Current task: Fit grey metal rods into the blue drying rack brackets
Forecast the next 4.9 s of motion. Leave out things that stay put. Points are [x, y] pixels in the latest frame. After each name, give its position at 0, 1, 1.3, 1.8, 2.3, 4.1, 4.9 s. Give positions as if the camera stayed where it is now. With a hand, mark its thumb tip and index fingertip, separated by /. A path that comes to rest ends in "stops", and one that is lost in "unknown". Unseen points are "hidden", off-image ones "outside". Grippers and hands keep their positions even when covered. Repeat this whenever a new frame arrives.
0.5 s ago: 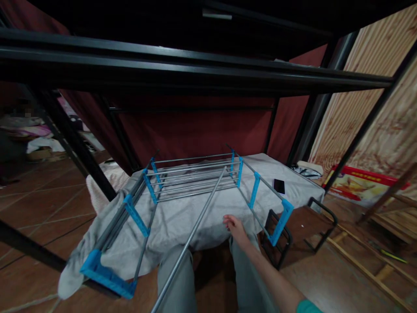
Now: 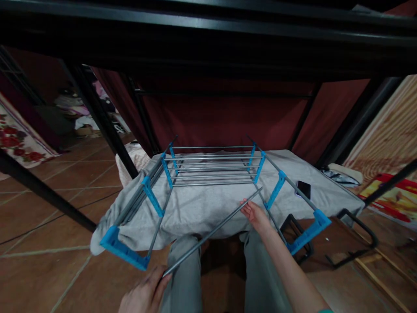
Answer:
grey metal rod: [214, 230] [220, 206] [218, 205] [219, 205] [219, 205] [219, 205] [215, 185]
drying rack with blue brackets: [214, 172] [214, 172] [214, 172] [214, 172] [213, 168] hidden [211, 162]
left hand: [165, 273]/[169, 271] [190, 207]/[193, 207] [188, 210]/[191, 209] [170, 187]/[162, 184] [171, 183]/[171, 183] unknown

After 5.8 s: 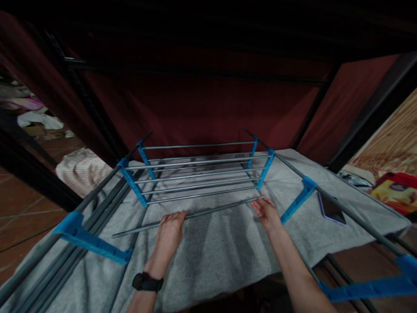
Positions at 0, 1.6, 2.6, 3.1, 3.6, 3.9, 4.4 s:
grey metal rod: [201, 212] [201, 200] [174, 196] [168, 187] [171, 186] [174, 185] [187, 160]
left hand: [179, 222]/[188, 217] [155, 198]/[152, 196] [163, 196]/[160, 189] [184, 198]/[182, 192] [188, 199]/[185, 193] [192, 202]/[185, 193] [194, 209]/[193, 195]
right hand: [257, 199]/[263, 196] [264, 208]/[265, 202] [234, 215]/[237, 214] [223, 227]/[221, 228] [218, 230]/[215, 228] [215, 232]/[210, 234] [216, 223]/[212, 217]

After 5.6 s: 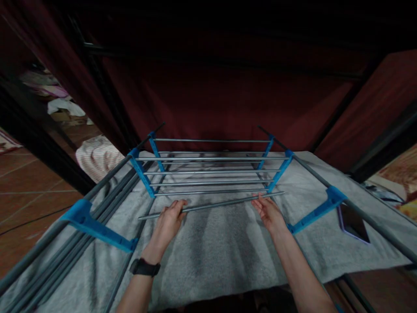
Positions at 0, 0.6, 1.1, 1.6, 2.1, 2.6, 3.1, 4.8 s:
left hand: [182, 213]/[188, 207] [184, 212]/[187, 209] [180, 212]/[184, 210] [163, 218]/[165, 213] [160, 211]/[154, 203] [156, 206]/[152, 205] [153, 203]/[151, 202] [156, 208]/[157, 201]
right hand: [258, 197]/[261, 197] [264, 197]/[267, 199] [265, 199]/[267, 199] [271, 202]/[272, 202] [274, 205]/[274, 203] [275, 208]/[276, 202] [274, 208]/[274, 202] [282, 196]/[285, 197]

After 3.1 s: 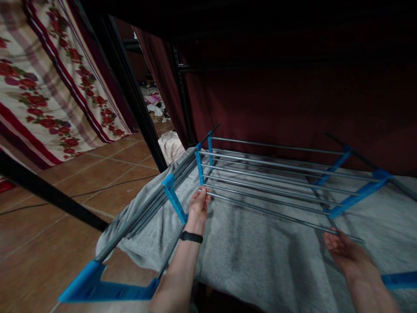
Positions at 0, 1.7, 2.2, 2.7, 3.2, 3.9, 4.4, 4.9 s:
grey metal rod: [265, 211] [263, 204] [262, 206] [260, 206] [260, 207] [261, 205] [258, 205] [253, 199]
right hand: [337, 238]/[339, 231] [358, 227]/[361, 230] [358, 227]/[363, 233] [358, 229]/[361, 234] [353, 233]/[355, 236] [351, 249]/[363, 243] unknown

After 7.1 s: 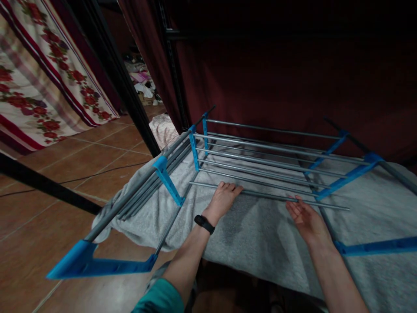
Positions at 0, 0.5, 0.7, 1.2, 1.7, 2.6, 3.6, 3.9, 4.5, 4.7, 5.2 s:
grey metal rod: [261, 195] [266, 199] [269, 201] [268, 201] [267, 198] [256, 192] [249, 195] stops
left hand: [234, 194]/[243, 190] [233, 195]/[238, 195] [233, 196]/[238, 195] [233, 197]/[237, 197] [217, 190]/[222, 190] [200, 181]/[198, 178] [192, 184]/[192, 178] [192, 183]/[192, 178] [194, 180]/[194, 177] [197, 181]/[197, 176] [198, 178]/[200, 177]
right hand: [298, 202]/[297, 199] [306, 208]/[307, 207] [308, 209]/[310, 210] [310, 212]/[311, 209] [312, 211]/[314, 208] [319, 209]/[321, 208] [329, 214]/[332, 213] [332, 215]/[332, 213] [332, 217]/[334, 215] stops

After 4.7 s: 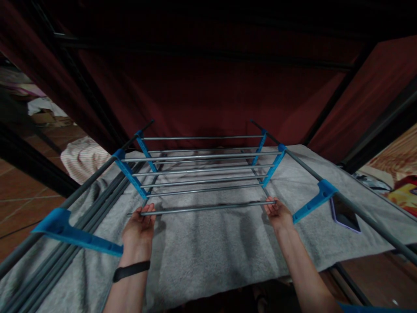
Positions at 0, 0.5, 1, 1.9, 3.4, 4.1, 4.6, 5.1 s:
grey metal rod: [212, 208] [209, 208] [209, 206] [205, 200] [183, 195] [173, 191] [173, 186] [180, 178]
left hand: [143, 215]/[141, 210] [144, 211]/[145, 210] [145, 210]/[147, 207] [164, 195]/[160, 192] [164, 193]/[160, 185] [181, 196]/[176, 185] [191, 199]/[187, 189] [208, 209]/[202, 197]
right hand: [275, 202]/[275, 200] [275, 204]/[275, 200] [275, 203]/[276, 200] [274, 209]/[274, 204] [251, 217]/[250, 211] [242, 219]/[240, 219] [228, 228]/[227, 228] [219, 232]/[222, 233]

